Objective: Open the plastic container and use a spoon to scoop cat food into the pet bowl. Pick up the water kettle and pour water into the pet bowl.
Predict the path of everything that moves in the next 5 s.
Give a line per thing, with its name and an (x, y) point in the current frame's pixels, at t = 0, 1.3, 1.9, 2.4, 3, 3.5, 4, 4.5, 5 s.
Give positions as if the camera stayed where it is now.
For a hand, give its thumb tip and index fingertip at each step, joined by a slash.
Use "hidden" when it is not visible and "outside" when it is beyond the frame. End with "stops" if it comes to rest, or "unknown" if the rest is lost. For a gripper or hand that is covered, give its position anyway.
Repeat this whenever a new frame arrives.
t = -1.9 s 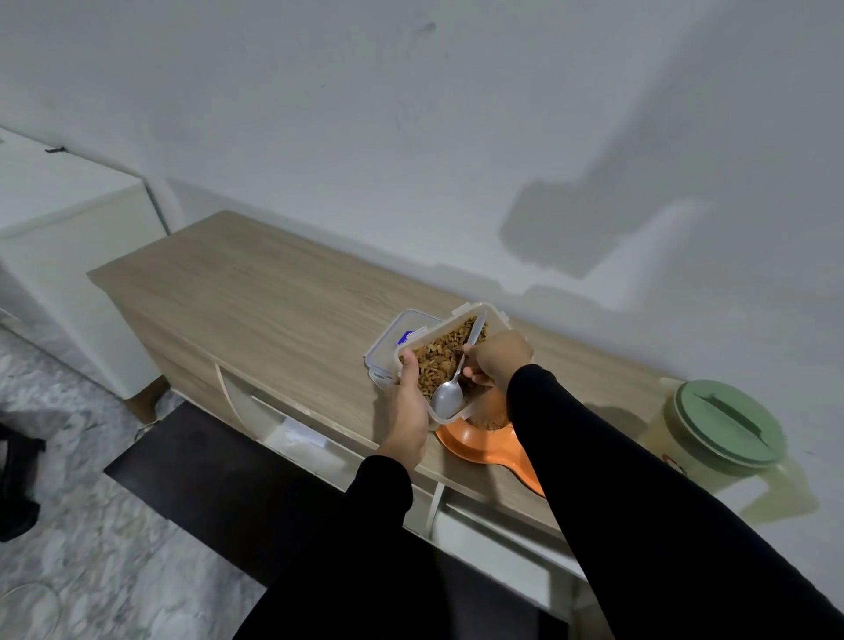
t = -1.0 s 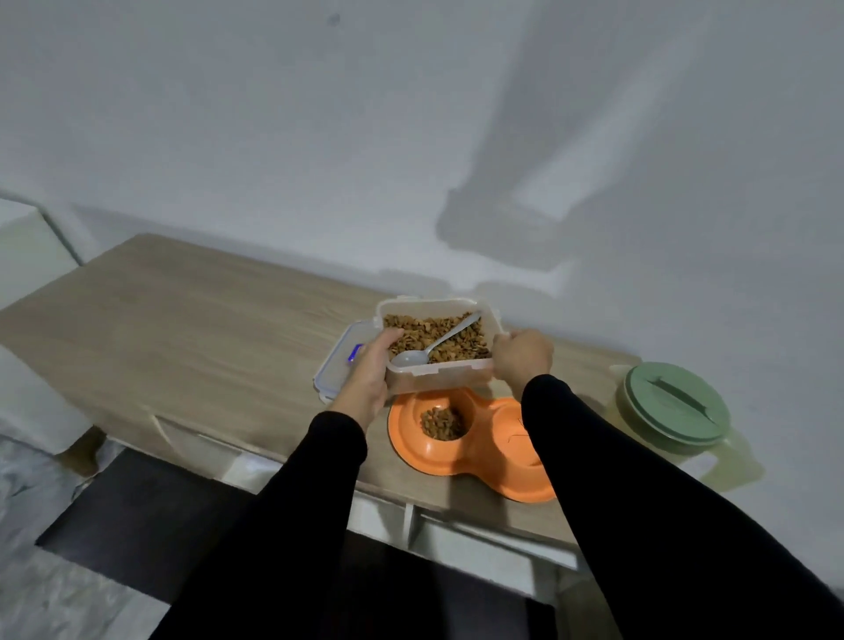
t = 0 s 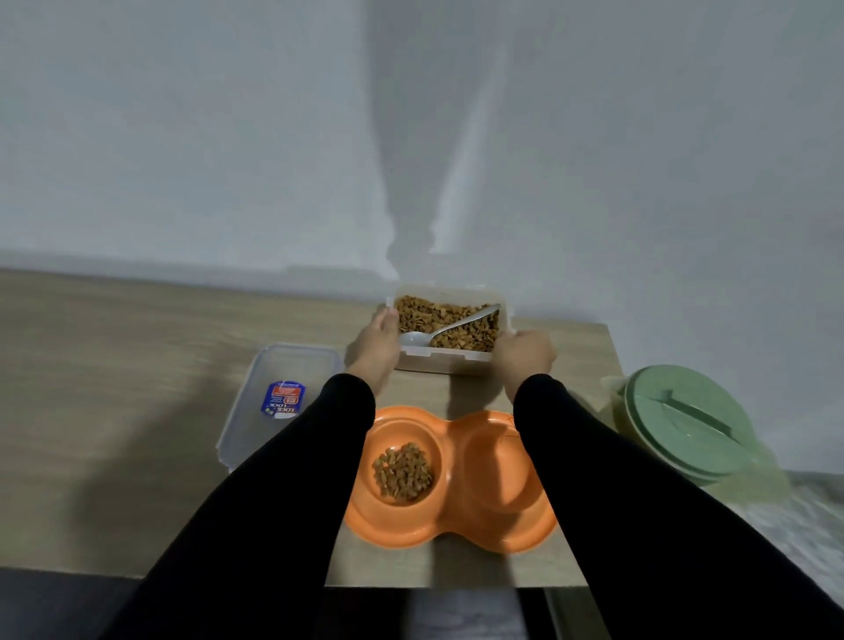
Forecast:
metal spoon: (442, 330) (458, 315) stops
water pitcher with green lid: (683, 429) (683, 429) (683, 429) (683, 429) (657, 454) (637, 471) (642, 487) (645, 489) (652, 495)
left hand: (390, 308)/(392, 311) (377, 314)/(385, 324) (463, 488)/(463, 463) (492, 591)/(473, 554) (490, 606)/(465, 546) (483, 612)/(464, 539) (478, 622)/(463, 546) stops
right hand: (511, 337)/(505, 347) (534, 324)/(533, 331) (676, 412)/(652, 389) (772, 492)/(775, 452) (740, 489)/(742, 467) (718, 458)/(706, 422) (712, 466)/(678, 425) (723, 468)/(678, 424) (735, 477)/(687, 432)

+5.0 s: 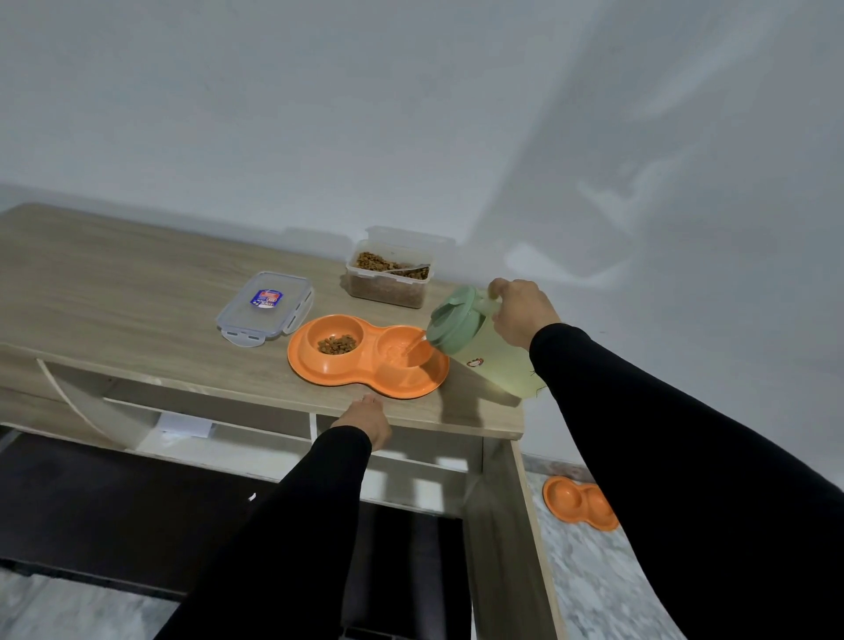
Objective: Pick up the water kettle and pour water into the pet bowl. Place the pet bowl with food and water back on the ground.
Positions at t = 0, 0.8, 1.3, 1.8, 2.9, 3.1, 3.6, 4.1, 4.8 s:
water pitcher with green lid: (483, 346) (482, 340) (490, 332) stops
orange double pet bowl: (368, 355) (368, 355) (368, 355) (368, 355) (368, 355) (369, 353) (368, 352) (360, 365) (417, 448)
left hand: (366, 427)/(370, 393) (370, 424)/(371, 391) (369, 425)/(370, 391) (370, 427)/(371, 394) (287, 367)/(288, 373) (291, 358)/(290, 372) (286, 357)/(291, 362) (279, 366)/(284, 367) (302, 485)/(324, 477)
right hand: (510, 310)/(494, 294) (514, 308)/(503, 290) (528, 323)/(532, 309) (532, 339)/(538, 324) (438, 392)/(441, 398) (445, 388)/(445, 389) (438, 387)/(445, 389) (434, 399)/(436, 402) (530, 484)/(530, 478)

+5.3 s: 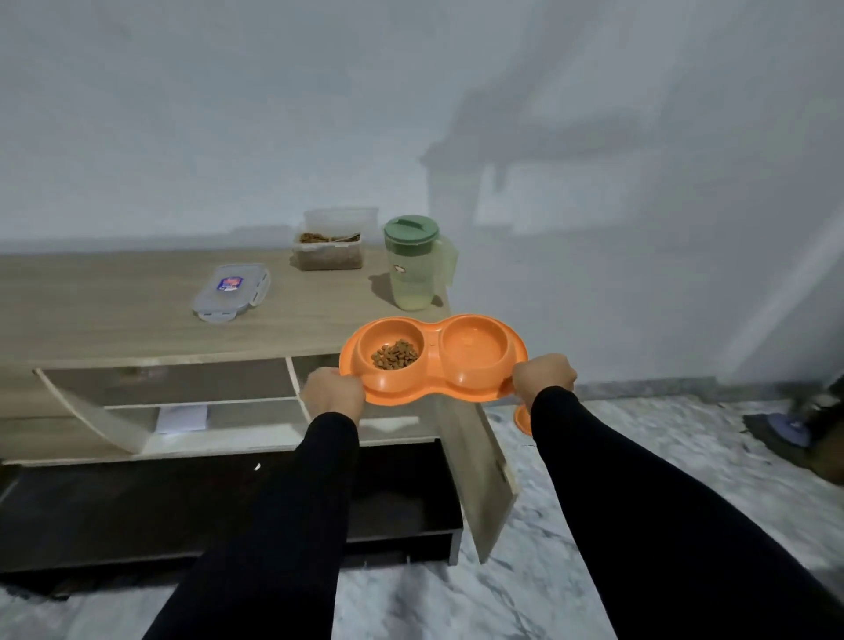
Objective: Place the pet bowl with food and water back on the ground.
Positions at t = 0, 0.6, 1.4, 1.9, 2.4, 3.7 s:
orange double pet bowl: (434, 358) (564, 337) (596, 306) (561, 332) (527, 384) (486, 424)
left hand: (346, 389)/(357, 386) (487, 360)/(501, 356) (539, 321)/(534, 316) (513, 349)/(510, 344) (489, 399)/(487, 395) (459, 431)/(454, 427)
right hand: (527, 375)/(521, 377) (656, 354)/(651, 355) (663, 319)/(660, 320) (613, 344)/(614, 345) (566, 390)/(564, 391) (518, 429)/(516, 433)

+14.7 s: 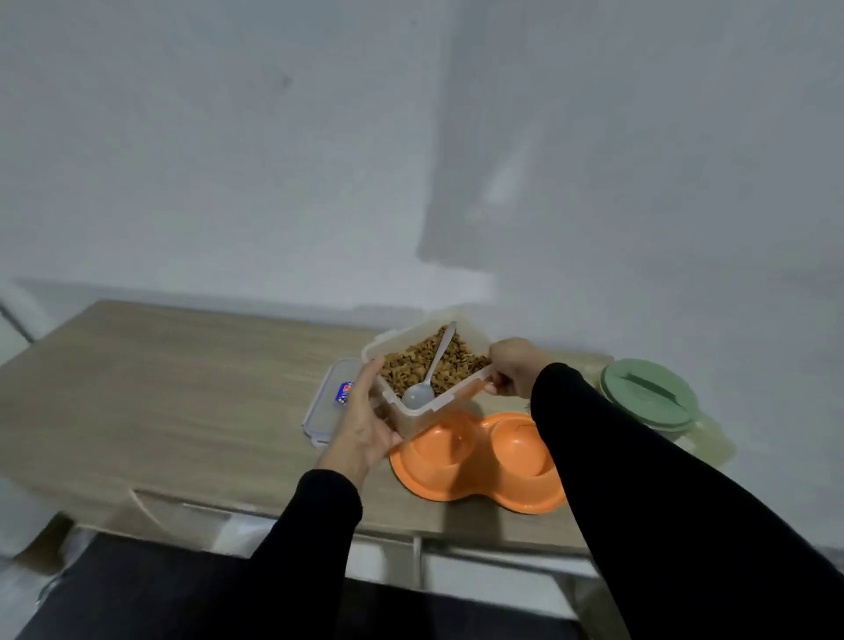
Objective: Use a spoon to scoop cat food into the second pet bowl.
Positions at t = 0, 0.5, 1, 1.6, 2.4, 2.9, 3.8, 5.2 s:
clear plastic container of cat food: (430, 372) (379, 405) (382, 424) (381, 427) (379, 418) (384, 411) (363, 415) (374, 418)
metal spoon: (431, 369) (385, 409) (396, 426) (403, 353) (405, 386) (419, 380) (473, 377) (412, 377)
left hand: (389, 355)/(393, 375) (351, 421)/(369, 419) (360, 447)/(356, 452) (344, 441)/(353, 450) (341, 429)/(353, 449) (353, 420)/(356, 446) (330, 437)/(333, 473) (347, 432)/(346, 457)
right hand: (498, 365)/(491, 362) (423, 356)/(435, 335) (394, 392)/(399, 404) (409, 330)/(403, 341) (413, 371)/(407, 374) (441, 362)/(431, 364) (491, 362)/(484, 364) (414, 357)/(411, 362)

